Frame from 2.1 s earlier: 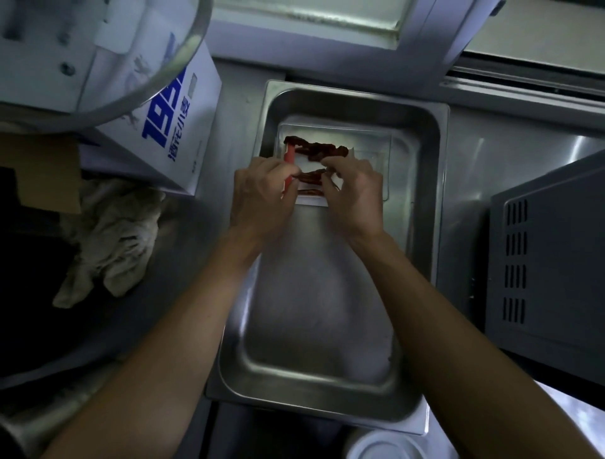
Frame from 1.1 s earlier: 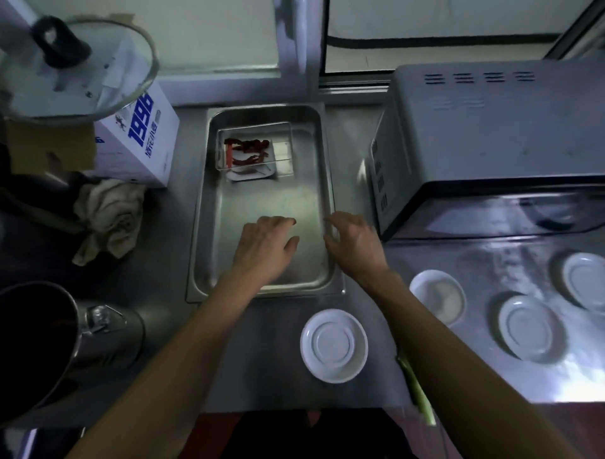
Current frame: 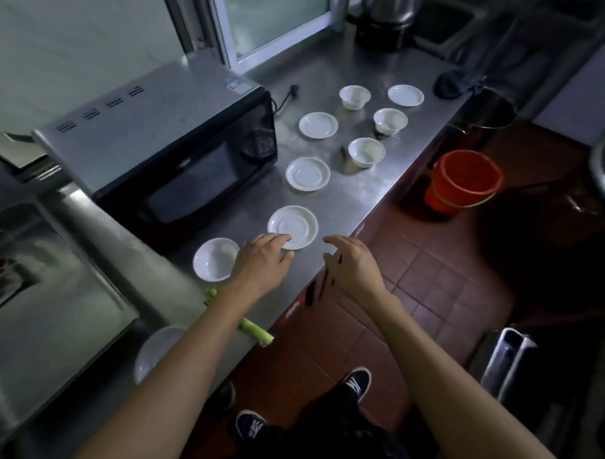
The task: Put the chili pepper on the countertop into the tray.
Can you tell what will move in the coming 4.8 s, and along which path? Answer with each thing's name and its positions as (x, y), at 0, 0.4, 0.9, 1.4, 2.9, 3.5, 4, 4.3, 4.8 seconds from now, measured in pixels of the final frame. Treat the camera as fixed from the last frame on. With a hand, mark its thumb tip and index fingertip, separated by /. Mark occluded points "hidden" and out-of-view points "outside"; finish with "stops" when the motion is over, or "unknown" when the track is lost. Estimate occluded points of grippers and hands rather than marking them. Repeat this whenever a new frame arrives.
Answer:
dried red chili pepper: (343, 152) (343, 152) (343, 152) (343, 152) (339, 144) (333, 129) (304, 152) (278, 192) (202, 313)
dried red chili pepper: (378, 135) (378, 135) (378, 135) (378, 135) (374, 126) (340, 118) (310, 137) (289, 169) (208, 264)
left hand: (290, 251)/(287, 235) (368, 221)/(363, 208) (389, 191)/(385, 184) (355, 139)/(353, 136) (337, 145)/(338, 145) (332, 131)/(331, 133) (304, 156)/(304, 156) (281, 199)/(282, 196) (203, 313)/(204, 312)
right hand: (328, 256)/(326, 239) (403, 237)/(395, 218) (428, 208)/(422, 195) (398, 154)/(395, 147) (381, 138)/(378, 138) (355, 125)/(349, 123) (327, 143)/(320, 141) (309, 172)/(301, 172) (239, 260)/(226, 264)

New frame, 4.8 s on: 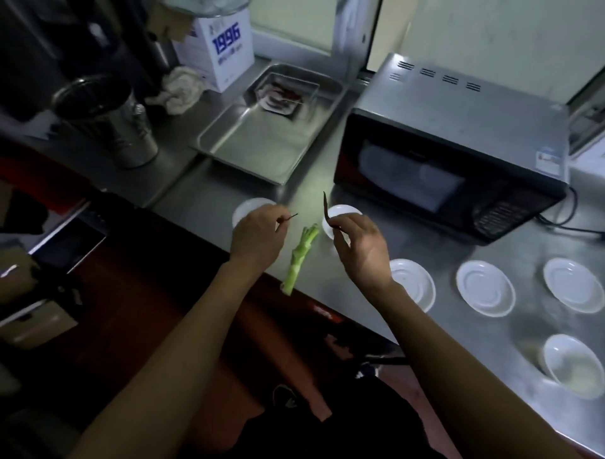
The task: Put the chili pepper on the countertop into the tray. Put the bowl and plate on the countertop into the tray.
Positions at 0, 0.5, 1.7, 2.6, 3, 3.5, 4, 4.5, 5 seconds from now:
dried red chili pepper: (286, 219) (244, 190) (258, 98) (269, 75) (278, 81) (267, 72) hidden hidden hidden
dried red chili pepper: (326, 207) (280, 168) (282, 93) (282, 78) (285, 79) (278, 73) hidden hidden hidden
left hand: (287, 219)/(288, 221) (247, 192)/(248, 192) (257, 93)/(255, 95) (264, 73)/(263, 74) (276, 82)/(276, 78) (268, 88)/(271, 85) (275, 142)/(279, 140) (287, 203)/(294, 202) (317, 243)/(335, 229)
right hand: (340, 233)/(332, 223) (293, 188)/(288, 182) (292, 108)/(288, 103) (289, 88)/(286, 84) (293, 94)/(292, 87) (286, 101)/(289, 92) (294, 160)/(303, 147) (305, 241)/(320, 228) (333, 275)/(351, 264)

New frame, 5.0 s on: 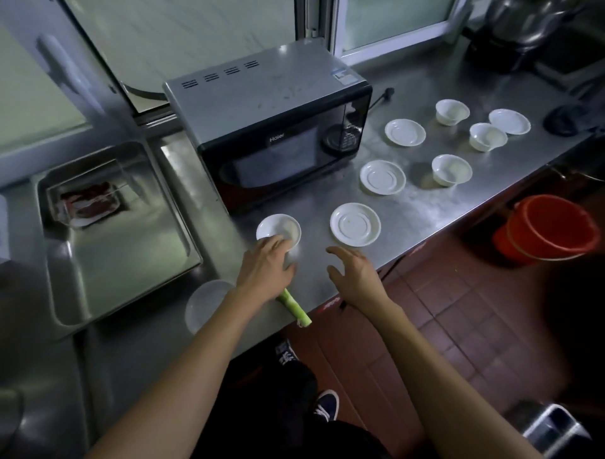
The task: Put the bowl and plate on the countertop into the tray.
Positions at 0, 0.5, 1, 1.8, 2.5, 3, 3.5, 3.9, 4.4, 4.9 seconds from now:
small white bowl: (279, 230) (280, 229) (323, 212) (444, 198) (423, 173) (430, 187) (416, 211) (373, 272) (292, 394) outside
small white bowl: (451, 170) (451, 170) (451, 170) (451, 170) (445, 172) (437, 175) (422, 182) (378, 233) (313, 315) (243, 365)
left hand: (293, 264)/(290, 241) (304, 245)/(293, 211) (341, 227)/(332, 197) (465, 213)/(454, 181) (442, 182)/(428, 157) (456, 192)/(431, 171) (444, 207)/(410, 192) (403, 261)/(361, 253) (325, 375)/(274, 374) (249, 450)/outside
right hand: (331, 269)/(329, 249) (341, 243)/(339, 228) (373, 228)/(372, 214) (491, 217)/(489, 199) (446, 183)/(446, 158) (442, 184)/(434, 159) (433, 191)/(418, 166) (397, 251)/(368, 221) (338, 347)/(294, 317) (263, 400)/(214, 376)

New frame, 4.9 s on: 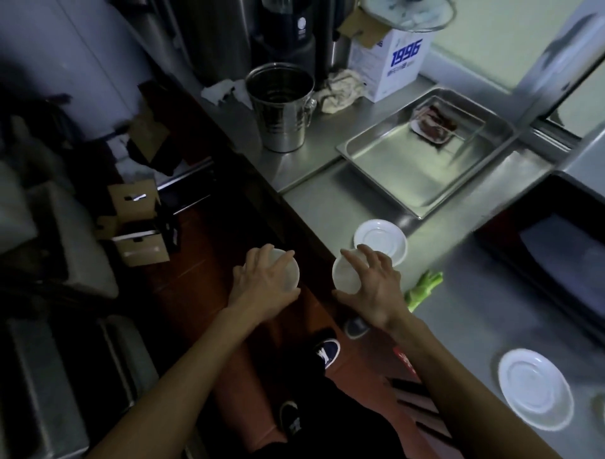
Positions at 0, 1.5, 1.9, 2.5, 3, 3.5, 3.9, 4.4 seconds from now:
small white bowl: (280, 270) (401, 131) (413, 129) (411, 130) hidden hidden hidden hidden
small white bowl: (352, 272) (435, 144) (437, 134) (441, 127) (410, 108) (405, 118) (406, 115) (410, 107)
left hand: (301, 287)/(291, 248) (410, 146)/(417, 124) (420, 145)/(428, 126) (416, 140)/(423, 129) (392, 102)/(392, 110) (385, 110)/(387, 114) (388, 112)/(393, 112) (416, 125)/(425, 118)
right hand: (334, 292)/(344, 249) (410, 158)/(442, 140) (414, 148)/(446, 135) (418, 142)/(447, 128) (392, 126)/(412, 107) (387, 135)/(406, 118) (389, 131)/(409, 119) (428, 144)/(447, 138)

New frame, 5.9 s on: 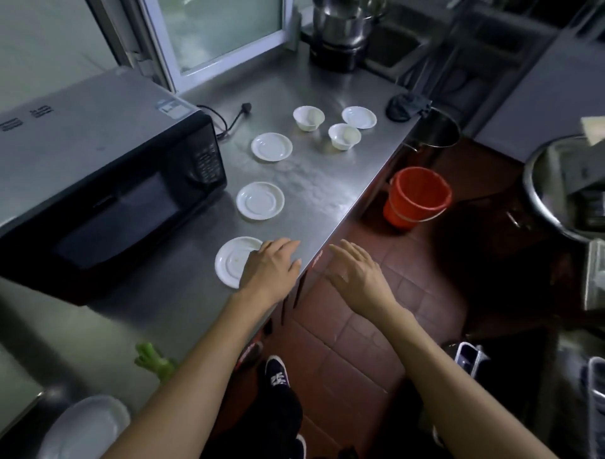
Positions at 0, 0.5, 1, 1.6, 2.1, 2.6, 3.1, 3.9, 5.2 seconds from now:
small white bowl: (344, 136) (344, 136) (344, 136) (344, 136) (344, 136) (341, 124) (337, 107) (322, 108) (322, 290)
small white bowl: (308, 118) (308, 118) (308, 118) (308, 118) (308, 118) (308, 118) (307, 121) (305, 130) (333, 366)
left hand: (296, 258)/(294, 239) (334, 213)/(333, 200) (381, 172)/(379, 162) (345, 152)/(339, 145) (322, 132)/(316, 128) (317, 120)/(310, 112) (327, 119)/(306, 105) (324, 125)/(300, 112) (352, 329)/(315, 360)
right hand: (333, 276)/(332, 250) (365, 230)/(370, 206) (411, 190)/(412, 169) (371, 154)/(368, 139) (343, 144)/(336, 123) (343, 132)/(331, 114) (339, 114)/(328, 97) (328, 118)/(312, 101) (351, 304)/(307, 302)

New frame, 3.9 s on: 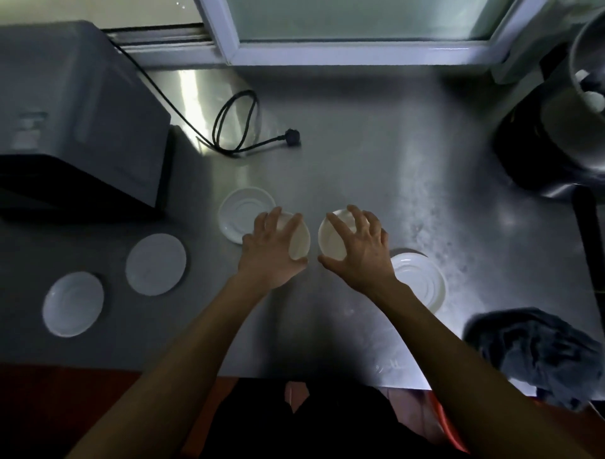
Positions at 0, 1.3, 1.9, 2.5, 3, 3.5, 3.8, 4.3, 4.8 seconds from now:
small white bowl: (341, 235) outside outside outside outside outside outside outside outside
small white bowl: (287, 238) outside outside outside outside outside outside outside outside
left hand: (307, 261)/(297, 213) outside outside outside outside outside outside outside outside
right hand: (318, 258)/(333, 213) outside outside outside outside outside outside outside outside

